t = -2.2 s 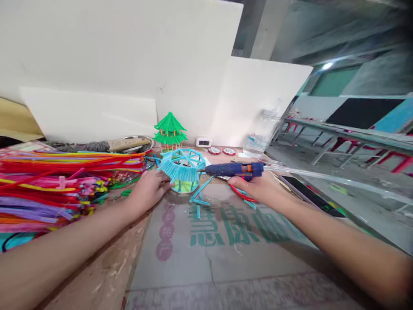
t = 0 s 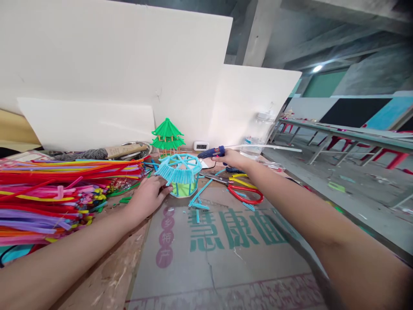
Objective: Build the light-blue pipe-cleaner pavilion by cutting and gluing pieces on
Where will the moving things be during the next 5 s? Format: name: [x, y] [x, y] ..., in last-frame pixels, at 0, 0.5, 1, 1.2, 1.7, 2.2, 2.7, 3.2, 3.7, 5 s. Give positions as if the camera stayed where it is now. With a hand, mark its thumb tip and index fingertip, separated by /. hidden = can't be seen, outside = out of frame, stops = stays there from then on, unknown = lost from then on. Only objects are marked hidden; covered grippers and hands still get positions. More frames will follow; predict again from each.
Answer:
short light-blue pipe-cleaner piece: [202, 207] [202, 207] [202, 207] [201, 211] [205, 182] [203, 170] [211, 166] [201, 175] [196, 178] [194, 177]
right hand: [211, 160]/[213, 158] [219, 161]/[220, 159] [202, 213]/[205, 205] [204, 213]/[206, 212] [208, 187]/[210, 191] [201, 172]/[205, 181] [208, 174]/[210, 170] [202, 181]/[207, 194] [195, 181]/[201, 194] [201, 181]/[205, 179]

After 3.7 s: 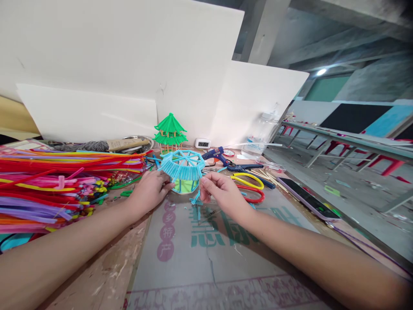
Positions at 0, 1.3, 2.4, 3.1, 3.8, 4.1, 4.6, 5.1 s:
right hand: [199, 177]/[204, 191] [204, 177]/[208, 176] [196, 186]/[197, 164] [206, 175]/[200, 184] [199, 183]/[199, 188] [202, 180]/[198, 188] [201, 182]/[198, 187] [199, 183]/[198, 186]

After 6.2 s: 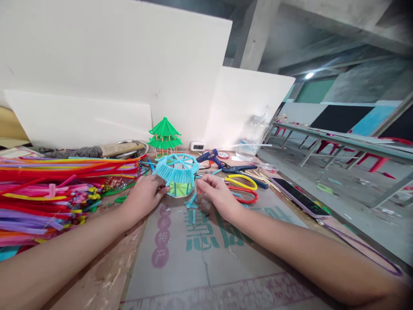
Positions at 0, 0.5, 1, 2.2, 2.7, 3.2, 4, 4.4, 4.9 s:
left hand: [169, 187]/[165, 190] [163, 188]/[160, 191] [152, 163]/[141, 171] [194, 165]/[190, 165] [194, 167]/[190, 170] [193, 169]/[189, 170] [193, 171]/[189, 171] [193, 165]/[185, 167] [191, 167]/[184, 172]
right hand: [196, 180]/[199, 189] [197, 180]/[200, 191] [197, 181]/[199, 189] [195, 182]/[193, 190] [194, 180]/[194, 190] [194, 183]/[194, 188] [191, 184]/[191, 191] [190, 185]/[187, 193] [188, 187]/[191, 196]

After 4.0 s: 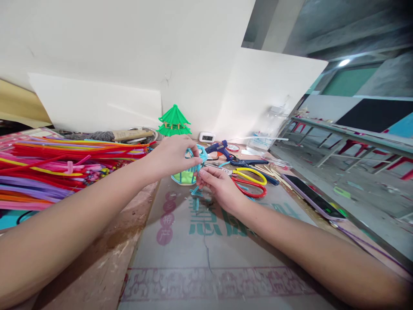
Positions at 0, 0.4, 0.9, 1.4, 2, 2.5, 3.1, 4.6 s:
left hand: [201, 159]/[196, 159] [201, 152]/[193, 155] [199, 155]/[192, 159] [200, 156]/[192, 158] [199, 155]/[193, 158] [201, 152]/[193, 156] [199, 158]/[201, 159] [191, 139]/[186, 138]

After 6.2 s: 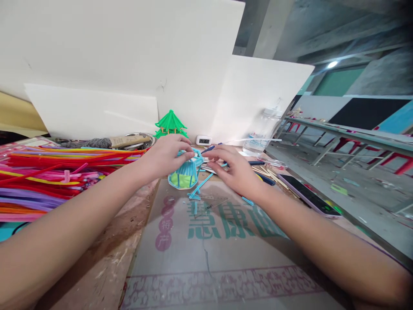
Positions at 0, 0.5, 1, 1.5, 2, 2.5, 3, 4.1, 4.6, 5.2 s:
left hand: [195, 153]/[193, 155] [200, 156]/[193, 159] [204, 137]/[201, 146] [203, 132]/[199, 147] [201, 137]/[188, 152] [144, 107]/[135, 109] [157, 91]/[154, 104] [148, 117]/[143, 125] [159, 134]/[160, 135] [177, 149]/[177, 148]
right hand: [210, 162]/[203, 158] [206, 178]/[203, 176] [205, 176]/[202, 175] [200, 168]/[195, 173] [198, 168]/[198, 173] [199, 170]/[196, 176] [210, 164]/[204, 144] [253, 128]/[251, 132] [205, 166]/[200, 148] [219, 138]/[219, 148]

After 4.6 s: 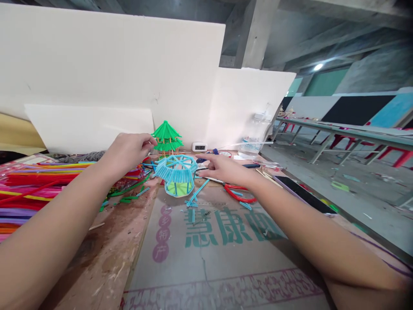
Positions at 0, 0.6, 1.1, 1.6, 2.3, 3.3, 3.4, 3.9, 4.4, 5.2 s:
left hand: [153, 145]/[155, 146] [171, 159]/[171, 157] [174, 162]/[173, 162] [172, 164]/[172, 163] [172, 164]/[172, 164] [172, 165]/[172, 165] [172, 163]/[171, 164] [214, 186]/[218, 165] [201, 153]/[195, 166] [198, 157]/[199, 149]
right hand: [199, 173]/[193, 156] [208, 147]/[210, 155] [199, 173]/[198, 171] [200, 165]/[201, 168] [193, 175]/[195, 185] [223, 136]/[228, 142] [233, 125]/[239, 131] [218, 128]/[221, 139] [200, 160]/[198, 156] [216, 126]/[201, 134]

